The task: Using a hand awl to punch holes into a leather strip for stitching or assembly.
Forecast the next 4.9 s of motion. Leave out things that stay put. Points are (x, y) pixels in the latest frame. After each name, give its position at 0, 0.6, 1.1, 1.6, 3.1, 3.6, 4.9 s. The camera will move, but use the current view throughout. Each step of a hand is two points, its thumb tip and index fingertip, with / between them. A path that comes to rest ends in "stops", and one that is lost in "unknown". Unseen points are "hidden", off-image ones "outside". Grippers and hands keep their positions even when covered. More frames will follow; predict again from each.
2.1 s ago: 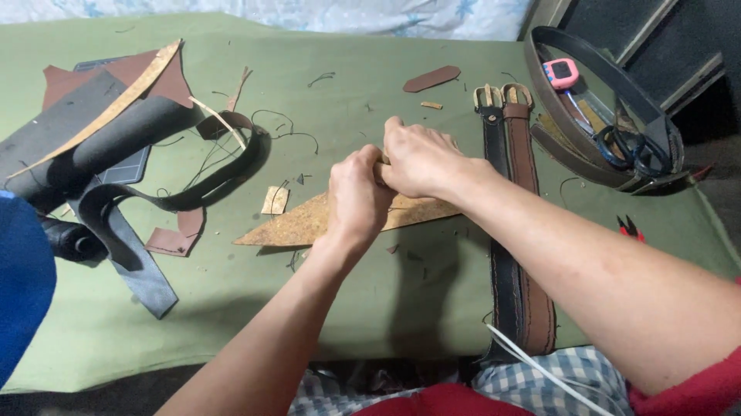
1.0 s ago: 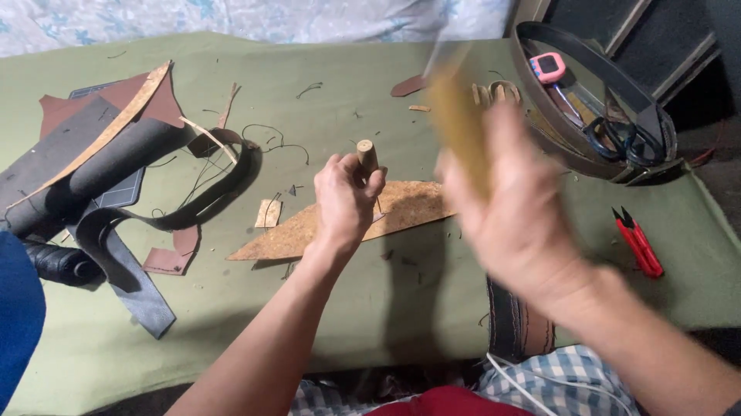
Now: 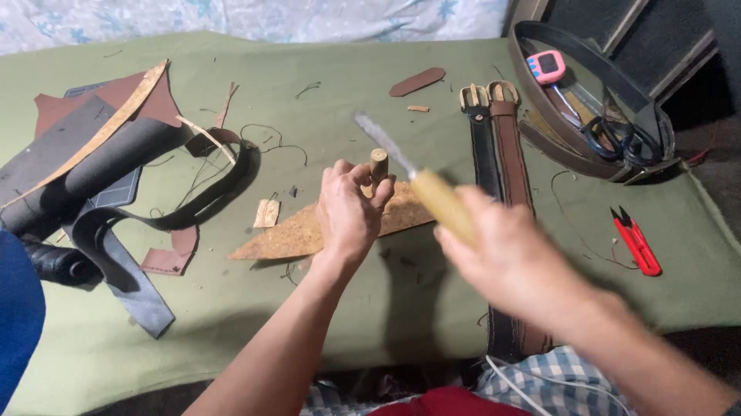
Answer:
wooden-handled awl: (379, 170) (377, 171) (378, 173) (379, 181) (433, 169) (398, 205) (453, 137)
chisel with yellow wooden handle: (425, 186) (559, 32) (589, 42) (415, 201) hidden (517, 169) (517, 169)
large curved tan leather piece: (387, 215) (387, 215) (387, 215) (387, 215) (328, 170) (362, 187) (358, 228)
thin tan leather strip: hidden hidden hidden hidden (346, 195) (351, 207) (319, 166)
left hand: (388, 181)/(377, 184) (387, 181)/(375, 190) (389, 181)/(380, 189) (385, 185)/(374, 199) (368, 220)/(360, 209) (356, 223)/(351, 226) (355, 218)/(359, 207)
right hand: (439, 234)/(448, 207) (517, 54)/(537, 10) (520, 118)/(556, 72) (432, 247)/(431, 191) (443, 158)/(438, 151) (400, 215)/(394, 194) (478, 147)/(475, 122)

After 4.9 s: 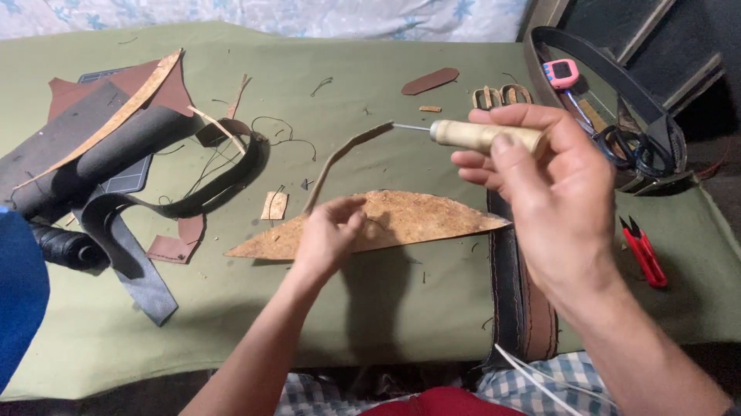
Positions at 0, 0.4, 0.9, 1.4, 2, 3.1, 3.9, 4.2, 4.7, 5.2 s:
wooden-handled awl: (469, 134) (436, 165) (424, 173) (431, 192) (431, 190) (433, 203) (432, 199) (439, 200) (434, 201) (444, 184)
thin tan leather strip: (332, 158) (334, 185) (342, 121) (362, 130) (302, 271) (376, 143) (380, 145) (300, 267) (328, 217) (318, 202)
left hand: (362, 213)/(367, 202) (331, 133)/(327, 112) (347, 129)/(353, 119) (364, 134)/(370, 125) (366, 142)/(378, 127) (371, 148)/(383, 138) (375, 151)/(389, 140) (366, 150)/(386, 137) (373, 131)/(381, 132) (319, 127)/(339, 111)
right hand: (495, 144)/(492, 119) (453, 202)/(451, 172) (443, 205)/(432, 158) (424, 206)/(423, 187) (435, 199)/(410, 193) (447, 196)/(405, 215) (435, 205)/(411, 214) (456, 199)/(416, 208) (445, 197)/(402, 211) (445, 202)/(431, 201)

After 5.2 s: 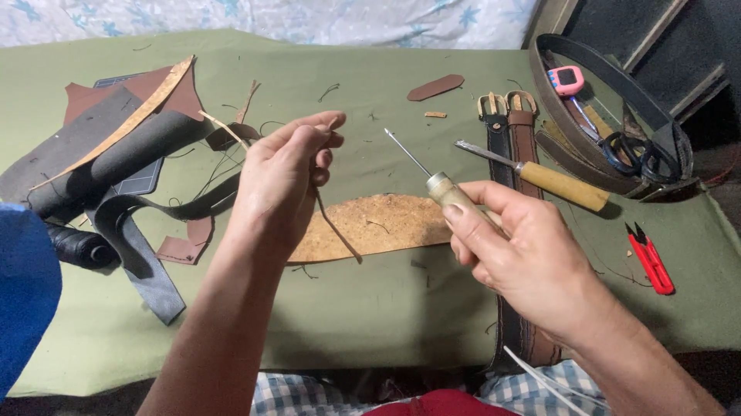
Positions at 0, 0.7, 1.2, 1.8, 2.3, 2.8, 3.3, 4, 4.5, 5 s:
wooden-handled awl: (446, 192) (454, 203) (472, 243) (431, 213) (432, 216) (429, 216) (413, 204) (418, 206) (416, 205) (411, 208)
thin tan leather strip: (322, 208) (342, 202) (325, 229) (321, 238) stops
left hand: (324, 135)/(344, 119) (366, 168)/(369, 159) (398, 212)/(392, 214) (386, 223)/(387, 216) stops
right hand: (447, 209)/(433, 208) (452, 214)/(436, 212) (471, 252)/(469, 239) (434, 216)/(430, 207) (435, 218)/(431, 210) (433, 216)/(431, 210) (413, 198)/(424, 201) (424, 203)/(420, 205) (424, 200)/(418, 205) (413, 206)/(420, 208)

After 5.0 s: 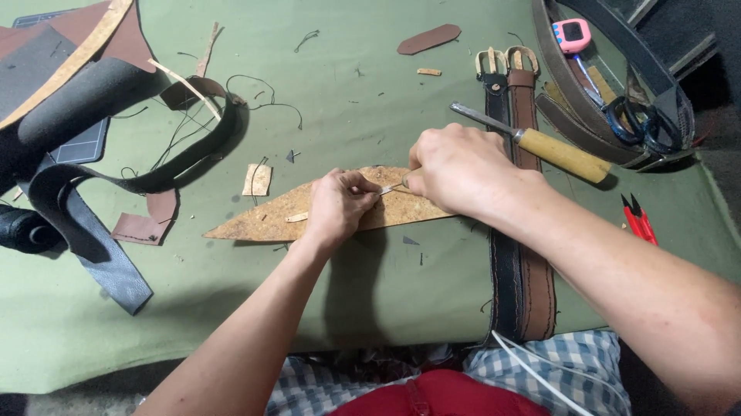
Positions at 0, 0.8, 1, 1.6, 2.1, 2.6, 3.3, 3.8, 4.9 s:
wooden-handled awl: (409, 181) (385, 188) (368, 183) (388, 147) (386, 139) (391, 141) (396, 143) (393, 144) (323, 108)
chisel with yellow wooden handle: (531, 141) (531, 141) (531, 141) (530, 140) (525, 134) (505, 120) (474, 151) (549, 47) (520, 168)
large curved tan leather piece: (380, 206) (380, 206) (380, 206) (380, 206) (380, 206) (380, 206) (380, 206) (380, 206) (391, 181)
thin tan leather strip: (303, 216) (316, 212) (317, 214) (317, 214) (317, 214) (317, 214) (317, 214) (317, 214) (353, 186)
left hand: (372, 197)/(375, 189) (411, 193)/(385, 164) (402, 183)/(374, 143) (401, 166)/(391, 157) (399, 159)/(391, 154) (403, 158)/(394, 163) (406, 160)/(393, 168) (403, 161)/(390, 169) (351, 112)/(352, 116)
right hand: (411, 180)/(418, 182) (376, 160)/(393, 166) (361, 154)/(380, 150) (527, 162)/(535, 136) (521, 155)/(524, 146) (487, 163)/(484, 96) (472, 183)/(462, 143) (520, 104)/(510, 21) (512, 194)/(512, 168)

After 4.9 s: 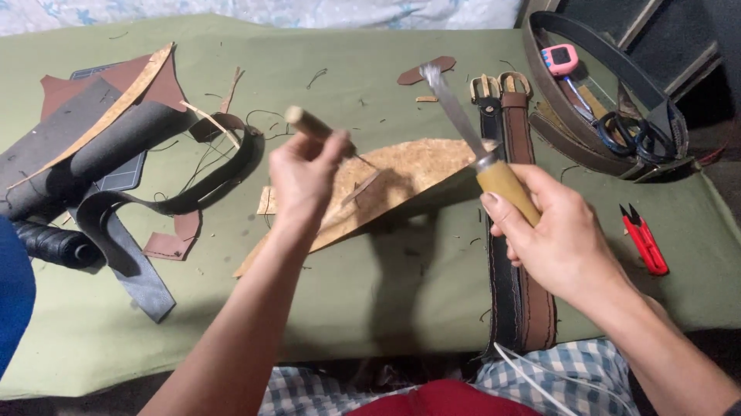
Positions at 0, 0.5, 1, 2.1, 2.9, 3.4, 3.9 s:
wooden-handled awl: (322, 132) (301, 149) (313, 126) (322, 121) (276, 101) (307, 112) (401, 179)
chisel with yellow wooden handle: (493, 176) (496, 195) hidden hidden hidden hidden hidden
large curved tan leather piece: (373, 188) (352, 198) stops
thin tan leather strip: (350, 199) (378, 197) (400, 174) (402, 191) (424, 167) (431, 177) (403, 106)
left hand: (346, 134)/(348, 138) (295, 138)/(300, 148) (296, 119)/(298, 123) (307, 109)/(305, 124) (273, 83)/(288, 94) (331, 118)/(331, 77) (408, 179)/(420, 132)
right hand: (489, 199)/(492, 178) (499, 213)/(506, 187) (393, 101)/(389, 100) (418, 80)/(406, 81) (401, 105)/(404, 90) (420, 100)/(412, 96) (410, 81)/(400, 88)

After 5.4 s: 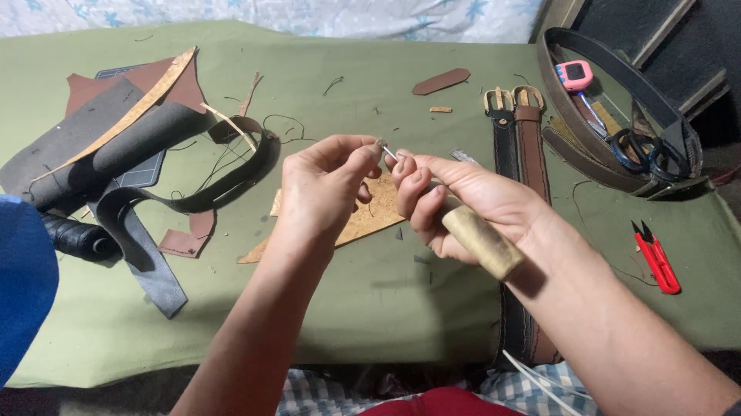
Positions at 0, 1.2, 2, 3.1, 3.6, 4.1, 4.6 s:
wooden-handled awl: (463, 225) (442, 241) (444, 248) (417, 211) (411, 210) (404, 208) (395, 208)
thin tan leather strip: (379, 144) (268, 245) (310, 231) (313, 236) stops
left hand: (372, 150)/(382, 148) (335, 239)/(340, 245) (374, 214)/(381, 207) (371, 224)/(381, 222) stops
right hand: (400, 152)/(401, 162) (445, 267)/(444, 232) (423, 212)/(422, 211) (420, 209)/(414, 201) (408, 209)/(402, 206) (400, 209)/(408, 214) (400, 207)/(406, 208)

